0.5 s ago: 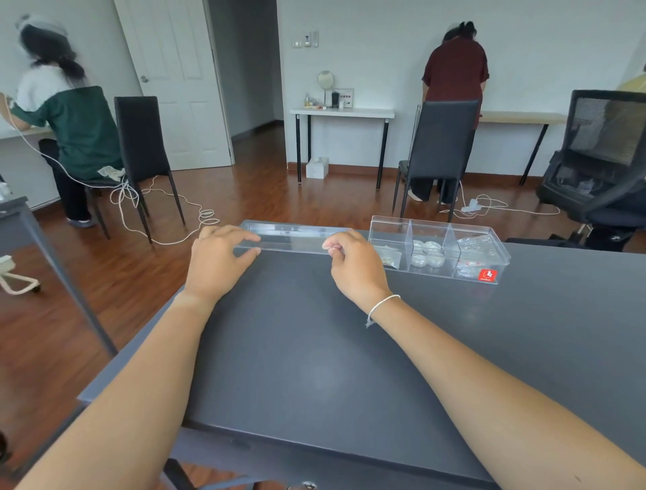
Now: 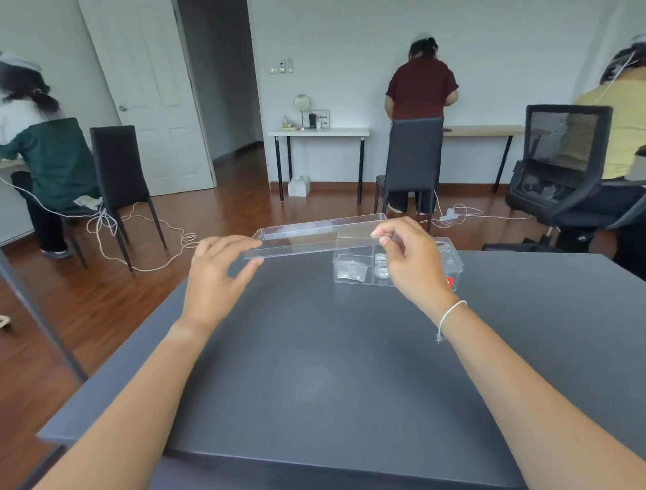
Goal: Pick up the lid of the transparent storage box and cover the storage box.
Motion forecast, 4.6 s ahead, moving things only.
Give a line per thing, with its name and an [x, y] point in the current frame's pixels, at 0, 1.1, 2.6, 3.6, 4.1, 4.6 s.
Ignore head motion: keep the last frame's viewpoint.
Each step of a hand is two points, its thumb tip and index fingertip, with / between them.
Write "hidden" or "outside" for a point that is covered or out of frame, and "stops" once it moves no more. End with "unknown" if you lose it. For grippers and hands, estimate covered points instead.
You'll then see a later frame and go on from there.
transparent storage box lid: [317, 235] [411, 208] [395, 240] [395, 246] stops
left hand: [257, 259]/[257, 245] [333, 211]/[334, 196] [349, 254]/[334, 233] [347, 256]/[336, 237] [346, 261]/[337, 241] [345, 265]/[340, 244]
right hand: [387, 238]/[373, 239] [477, 228]/[476, 201] [449, 253]/[457, 239] [451, 252]/[457, 245] [450, 254]/[453, 245] [450, 258]/[452, 249]

